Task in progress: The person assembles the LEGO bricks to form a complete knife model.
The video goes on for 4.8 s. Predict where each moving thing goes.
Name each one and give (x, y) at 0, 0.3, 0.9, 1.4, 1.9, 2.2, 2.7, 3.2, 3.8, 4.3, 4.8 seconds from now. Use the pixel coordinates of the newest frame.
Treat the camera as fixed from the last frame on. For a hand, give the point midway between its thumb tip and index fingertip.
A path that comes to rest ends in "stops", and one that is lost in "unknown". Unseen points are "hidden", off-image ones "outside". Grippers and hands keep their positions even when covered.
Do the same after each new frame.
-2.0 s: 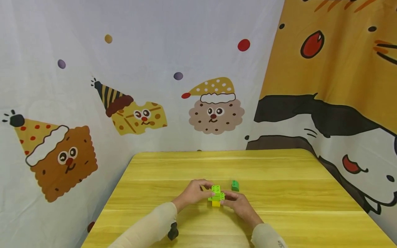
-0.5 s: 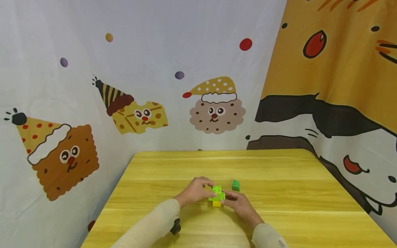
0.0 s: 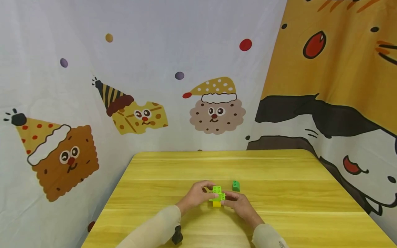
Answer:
left hand: (219, 191) (220, 192) (220, 192) (219, 193) (219, 193) (218, 192) (209, 179) (208, 176) (211, 179) (215, 185) (216, 186)

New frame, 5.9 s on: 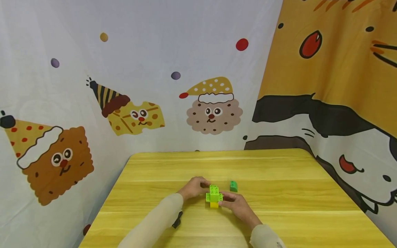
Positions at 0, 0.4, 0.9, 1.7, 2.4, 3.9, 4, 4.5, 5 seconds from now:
lime green square LEGO brick: (213, 185) (213, 185) (213, 185) (208, 181) (205, 177) (214, 186) stops
left hand: (212, 189) (212, 189) (212, 188) (208, 182) (205, 178) (214, 187) stops

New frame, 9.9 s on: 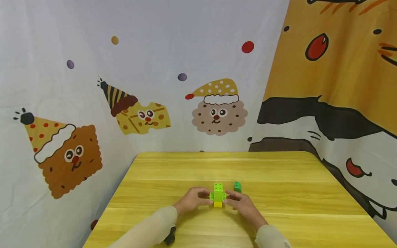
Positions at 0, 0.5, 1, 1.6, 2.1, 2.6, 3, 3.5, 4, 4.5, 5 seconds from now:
dark green sloped LEGO brick: (238, 187) (238, 187) (237, 187) (237, 186) (236, 186) (230, 178) (222, 173) (219, 179) (218, 181) stops
right hand: (226, 197) (238, 187) (242, 184) (239, 187) (238, 187) (232, 179) (224, 175) (220, 182) (218, 184) stops

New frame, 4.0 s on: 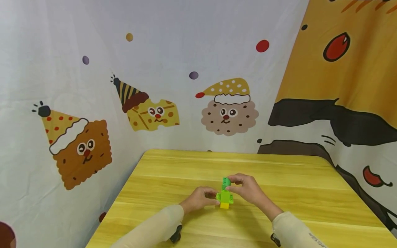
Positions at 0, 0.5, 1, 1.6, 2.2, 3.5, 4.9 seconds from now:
left hand: (221, 199) (221, 199) (221, 199) (221, 199) (221, 200) (222, 199) (222, 188)

